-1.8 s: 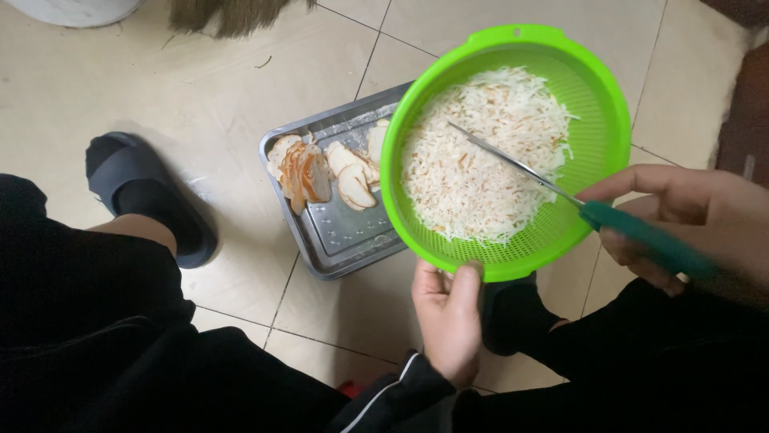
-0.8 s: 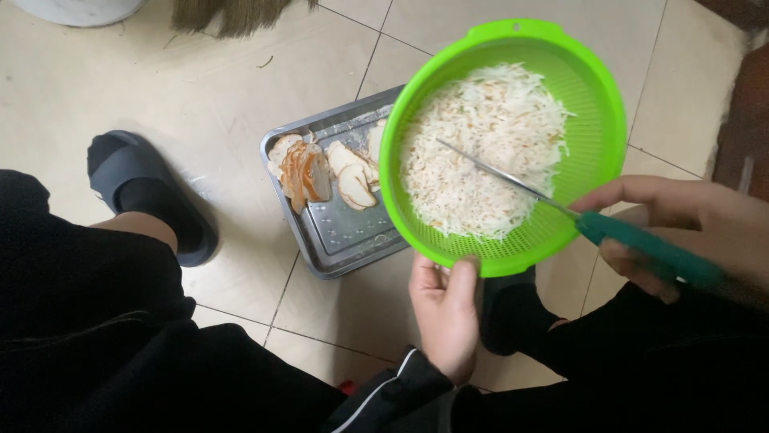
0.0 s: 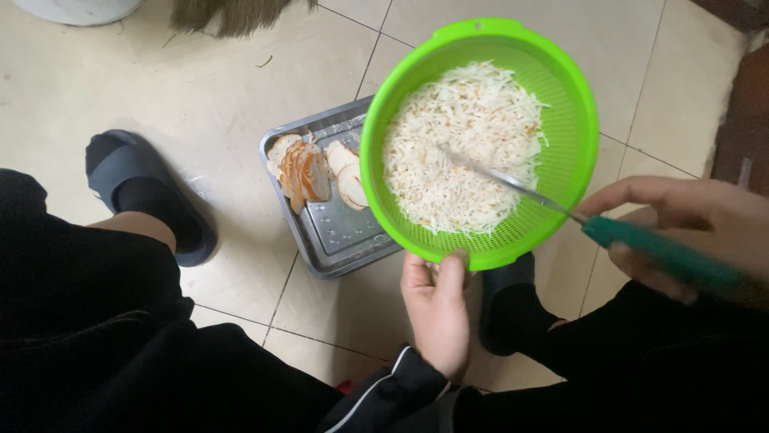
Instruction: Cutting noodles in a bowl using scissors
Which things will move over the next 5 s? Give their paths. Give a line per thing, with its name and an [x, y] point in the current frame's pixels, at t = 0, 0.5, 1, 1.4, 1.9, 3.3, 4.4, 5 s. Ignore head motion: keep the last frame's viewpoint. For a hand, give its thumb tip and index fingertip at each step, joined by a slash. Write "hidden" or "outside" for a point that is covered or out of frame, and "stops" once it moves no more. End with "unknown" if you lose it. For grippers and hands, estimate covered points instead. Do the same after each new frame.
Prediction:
green plastic colander of noodles: [479, 144] [527, 154] [504, 148] [504, 146] [527, 147] [526, 150] [470, 144] [501, 146]
teal-handled scissors: [589, 224] [572, 223] [580, 226] [576, 235] [574, 229] [570, 236] [580, 243] [571, 237]
left hand: [458, 260]/[453, 242] [480, 272]/[474, 244] [468, 265]/[462, 244] [471, 264]/[464, 244] [482, 267]/[474, 238] [480, 267]/[475, 240] [452, 257]/[444, 237] [469, 263]/[459, 235]
right hand: [622, 247]/[585, 215] [606, 255]/[570, 216] [617, 260]/[578, 219] [606, 260]/[572, 227] [614, 252]/[568, 217] [615, 258]/[564, 224] [609, 271]/[575, 241] [617, 260]/[562, 223]

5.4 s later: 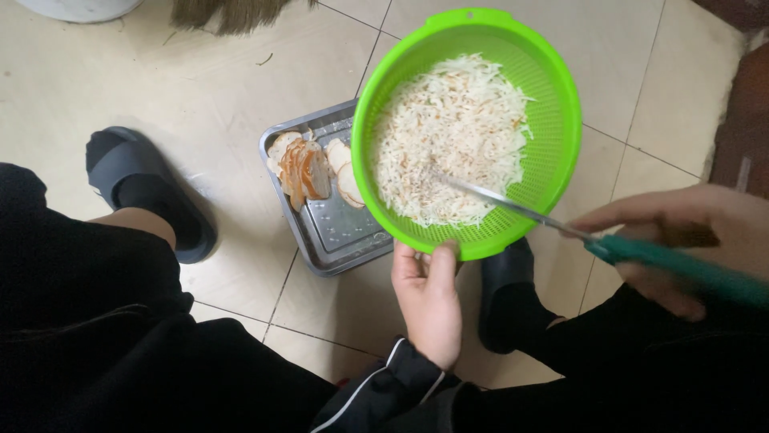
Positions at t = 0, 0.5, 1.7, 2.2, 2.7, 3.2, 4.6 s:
green plastic colander of noodles: [466, 135] [510, 145] [444, 138] [456, 140] [453, 138] [473, 140] [471, 147]
teal-handled scissors: [591, 241] [570, 258] [581, 246] [581, 241] [568, 250] [564, 257] [576, 253]
left hand: [448, 251]/[440, 232] [475, 264]/[466, 234] [440, 252]/[427, 230] [447, 254]/[438, 237] [444, 253]/[433, 235] [455, 259]/[443, 235] [452, 261]/[443, 244]
right hand: [625, 269]/[572, 225] [601, 276]/[554, 249] [609, 278]/[576, 246] [619, 276]/[574, 235] [610, 284]/[566, 245] [613, 291]/[558, 251] [630, 285]/[576, 250]

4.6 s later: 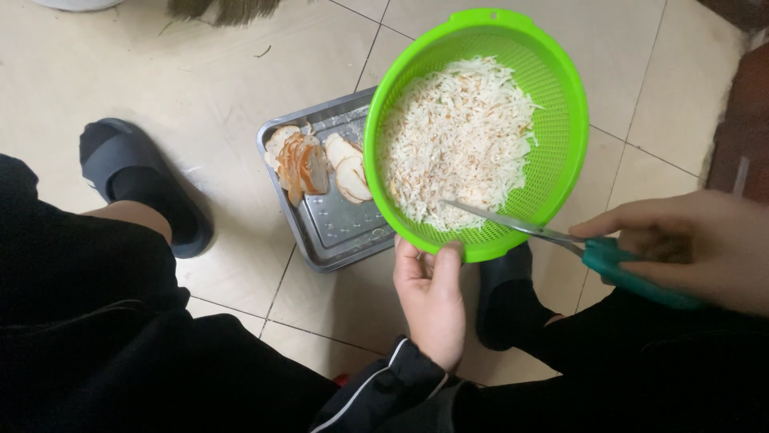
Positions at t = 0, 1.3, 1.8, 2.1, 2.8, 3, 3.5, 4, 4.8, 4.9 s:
teal-handled scissors: [578, 247] [588, 251] [590, 245] [600, 236] [575, 229] [570, 227] [581, 218] [590, 227] [580, 224] [579, 225]
right hand: [632, 280]/[578, 244] [620, 262]/[590, 263] [625, 261]/[584, 241] [630, 263]/[593, 226] [616, 278]/[596, 199] [618, 270]/[590, 198] [634, 247]/[595, 209] [643, 287]/[615, 213] [643, 260]/[596, 218] [636, 257]/[596, 222]

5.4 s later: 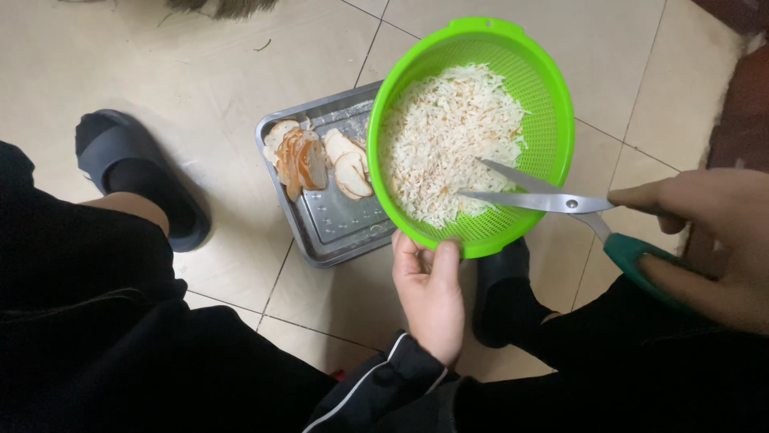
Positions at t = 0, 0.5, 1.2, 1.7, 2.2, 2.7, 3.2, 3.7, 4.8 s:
green plastic colander of noodles: [471, 137] [473, 137] [478, 138] [482, 135] [482, 136] [484, 136] [486, 136] [478, 135] [499, 138]
teal-handled scissors: [590, 212] [571, 230] [568, 221] [560, 239] [564, 236] [567, 234] [569, 234] [576, 239] [565, 232]
left hand: [451, 248]/[439, 226] [451, 250]/[440, 226] [453, 250]/[446, 229] [455, 250]/[447, 231] [454, 250]/[445, 225] [454, 249]/[448, 227] [456, 250]/[450, 234] [451, 249]/[443, 227] [459, 251]/[455, 227]
right hand: [641, 274]/[616, 204] [622, 288]/[585, 224] [627, 273]/[579, 218] [608, 285]/[568, 238] [625, 274]/[573, 236] [624, 286]/[582, 233] [638, 272]/[580, 229] [629, 288]/[591, 238] [633, 268]/[580, 227]

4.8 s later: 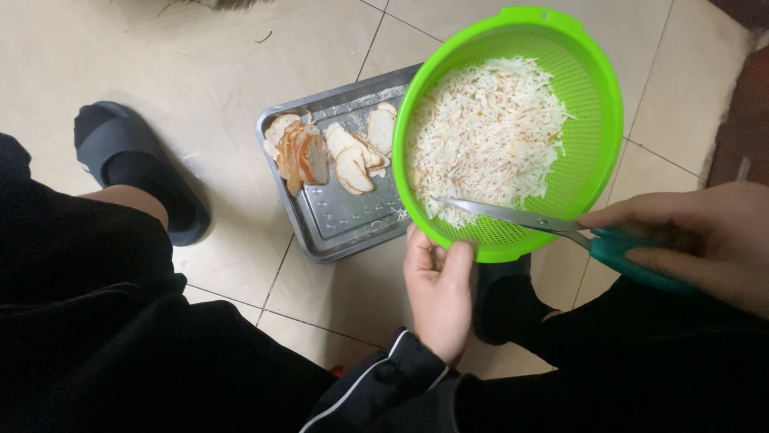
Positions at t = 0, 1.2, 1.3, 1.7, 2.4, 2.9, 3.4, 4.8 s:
green plastic colander of noodles: [507, 135] [508, 134] [508, 133] [507, 136] [497, 138] [464, 131] [478, 132] [480, 133]
teal-handled scissors: [573, 231] [575, 235] [577, 231] [580, 207] [583, 207] [613, 200] [606, 199] [614, 192]
left hand: [465, 250]/[461, 225] [466, 250]/[462, 225] [466, 250]/[462, 227] [466, 250]/[462, 226] [460, 249]/[456, 225] [450, 241]/[439, 224] [454, 245]/[446, 221] [456, 246]/[448, 229]
right hand: [643, 267]/[589, 226] [648, 273]/[591, 230] [648, 271]/[591, 226] [626, 267]/[596, 200] [644, 263]/[599, 199] [665, 258]/[629, 198] [659, 249]/[620, 194] [679, 235]/[640, 189]

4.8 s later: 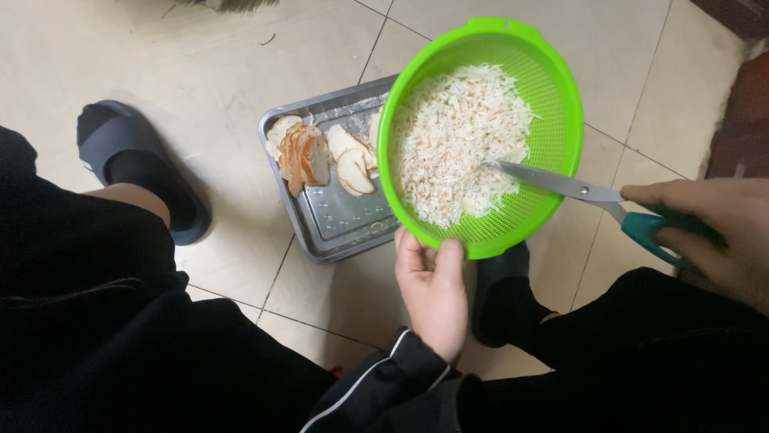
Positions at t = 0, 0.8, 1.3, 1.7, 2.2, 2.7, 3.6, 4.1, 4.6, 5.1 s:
green plastic colander of noodles: [481, 138] [476, 142] [491, 149] [497, 152] [494, 150] [498, 148] [508, 148] [500, 148] [525, 153] [503, 150]
teal-handled scissors: [609, 200] [625, 201] [620, 199] [621, 201] [625, 210] [618, 211] [604, 192] [603, 190] [587, 193] [596, 184]
left hand: [454, 249]/[447, 232] [455, 248]/[445, 246] [463, 248]/[449, 255] [466, 249]/[450, 254] [462, 245]/[447, 254] [464, 246]/[450, 253] [464, 250]/[460, 239] [462, 250]/[457, 244] [470, 254]/[467, 230] [461, 252]/[458, 238]
right hand: [671, 243]/[634, 197] [669, 257]/[651, 200] [663, 249]/[651, 198] [680, 234]/[649, 197] [673, 262]/[649, 205] [679, 249]/[641, 208] [670, 235]/[631, 188] [658, 257]/[635, 182] [648, 237]/[611, 183] [648, 252]/[625, 176]

